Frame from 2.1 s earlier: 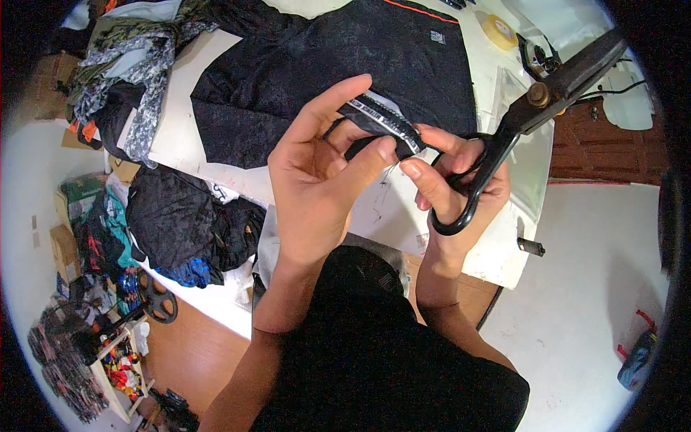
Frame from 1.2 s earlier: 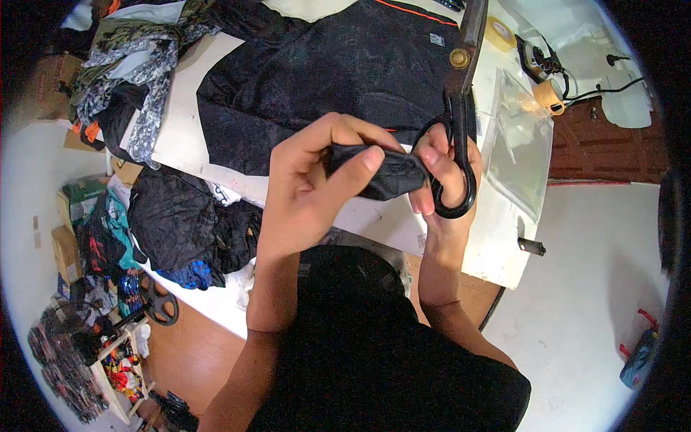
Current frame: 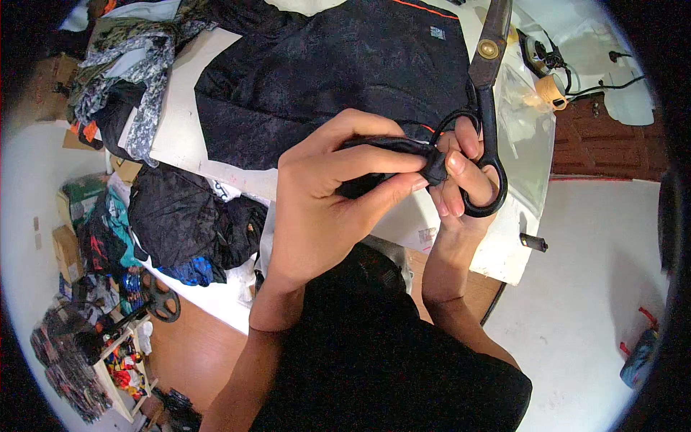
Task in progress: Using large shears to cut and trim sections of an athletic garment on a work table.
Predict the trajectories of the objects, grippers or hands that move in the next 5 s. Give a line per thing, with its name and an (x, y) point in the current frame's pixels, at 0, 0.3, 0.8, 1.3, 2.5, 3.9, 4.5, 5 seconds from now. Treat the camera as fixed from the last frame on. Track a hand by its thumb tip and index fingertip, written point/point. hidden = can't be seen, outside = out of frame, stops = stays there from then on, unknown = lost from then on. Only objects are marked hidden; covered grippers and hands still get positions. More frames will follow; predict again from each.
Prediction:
large black-handled shears: (488, 51) (493, 53) (494, 59) (485, 87) (446, 157) (459, 227) (461, 232) (461, 236)
black long-sleeve shirt with orange piping: (350, 65) (353, 63) (352, 64) (342, 67) (363, 70) (354, 48) (367, 33) (369, 30)
left hand: (412, 182)/(417, 155) (392, 161)/(390, 143) (334, 132)/(330, 119) (335, 117)/(341, 112) (364, 119)/(361, 116) (383, 89)/(378, 55) (392, 101)/(382, 60) (386, 104)/(369, 67)
right hand: (450, 152)/(471, 155) (456, 149)/(474, 152) (447, 135)/(466, 138) (463, 155)/(457, 163) (445, 212)/(448, 218) (492, 284)/(463, 233) (496, 286)/(467, 235) (490, 287)/(464, 260)

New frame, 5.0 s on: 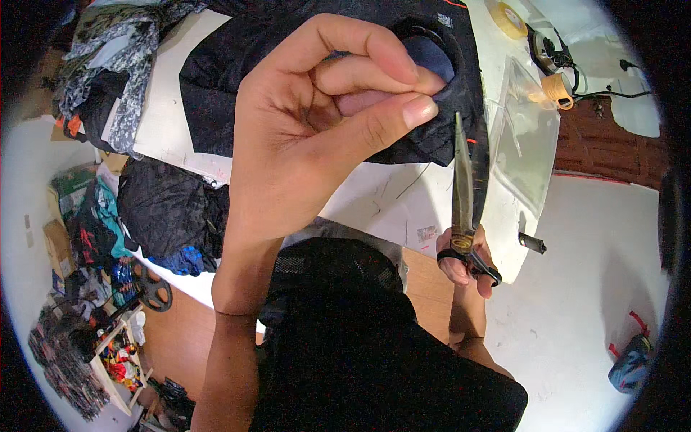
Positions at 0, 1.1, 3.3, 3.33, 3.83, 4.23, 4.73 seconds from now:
large black-handled shears: (462, 242) (458, 243) (575, 117) (575, 117) (558, 101) (431, 203) (412, 233)
black long-sleeve shirt with orange piping: (383, 13) (391, 19) (375, 63) (375, 63) (365, 59) (350, 59) (345, 59)
left hand: (399, 108)/(381, 60) (399, 104)/(386, 59) (412, 190)/(433, 163) (412, 191)/(434, 163) (416, 170)/(416, 158) (342, 134)/(341, 124) (334, 125)/(333, 110)
right hand: (489, 297)/(464, 268) (485, 296)/(460, 271) (464, 169)/(495, 194) (464, 170)/(494, 196) (460, 158)/(482, 178) (458, 288)/(432, 266) (453, 299)/(429, 281)

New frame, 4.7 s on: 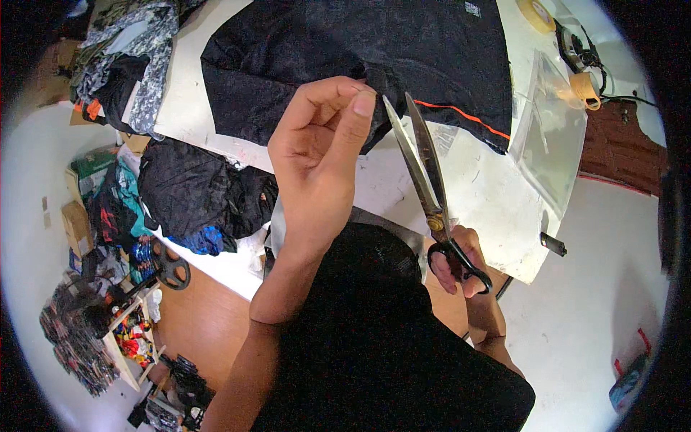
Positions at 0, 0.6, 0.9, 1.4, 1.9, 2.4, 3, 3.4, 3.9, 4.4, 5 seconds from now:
large black-handled shears: (436, 224) (447, 232) (455, 221) (502, 152) (476, 170) (467, 239) (458, 255) (463, 260) (463, 259) (482, 261) (485, 200)
black long-sleeve shirt with orange piping: (373, 41) (375, 41) (374, 42) (378, 42) (377, 53) (349, 44) (358, 37) (362, 37) (361, 41) stops
left hand: (360, 106)/(359, 90) (375, 131)/(370, 110) (354, 129)/(353, 111) (407, 168)/(382, 177) (371, 132)/(366, 152) (381, 100)/(378, 102) (401, 128)/(378, 37) (403, 132)/(371, 34) (413, 146)/(372, 34) (409, 140)/(360, 34) (429, 139)/(413, 105)
right hand: (472, 296)/(449, 275) (491, 290)/(466, 281) (487, 275)/(478, 281) (520, 218)/(489, 228) (486, 236)/(469, 243) (492, 311)/(455, 282) (492, 319)/(446, 285) (499, 319)/(459, 294) (491, 315)/(462, 290) (500, 318)/(476, 296) (467, 290)/(469, 269)

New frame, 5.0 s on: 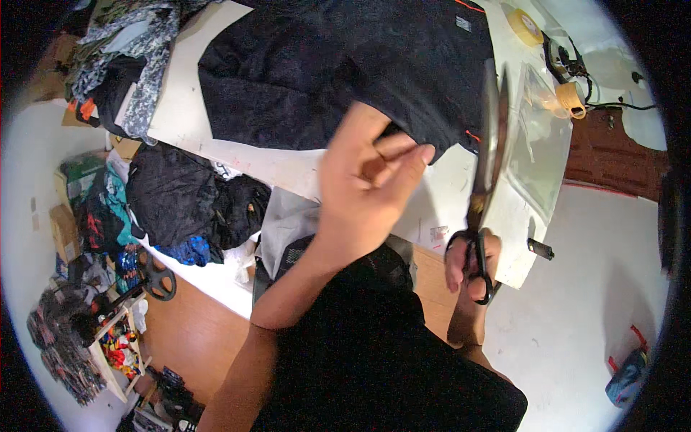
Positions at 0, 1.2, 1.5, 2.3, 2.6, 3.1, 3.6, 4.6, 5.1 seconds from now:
large black-handled shears: (477, 205) (429, 123) (383, 70) (337, 29) (336, 29) (361, 28) (405, 53) (392, 36) (383, 37)
black long-sleeve shirt with orange piping: (362, 54) (370, 51) (361, 42) (338, 47) (332, 52) (330, 49) (330, 51) (316, 43) (305, 43)
left hand: (427, 146)/(413, 113) outside outside outside outside outside outside outside (253, 4)/(261, 14)
right hand: (462, 291)/(462, 272) (405, 157)/(410, 170) (398, 107)/(386, 132) (378, 47)/(365, 82) (369, 48)/(363, 78) (385, 57)/(387, 85) (428, 83)/(421, 111) (413, 67)/(411, 97) (405, 69)/(403, 99)

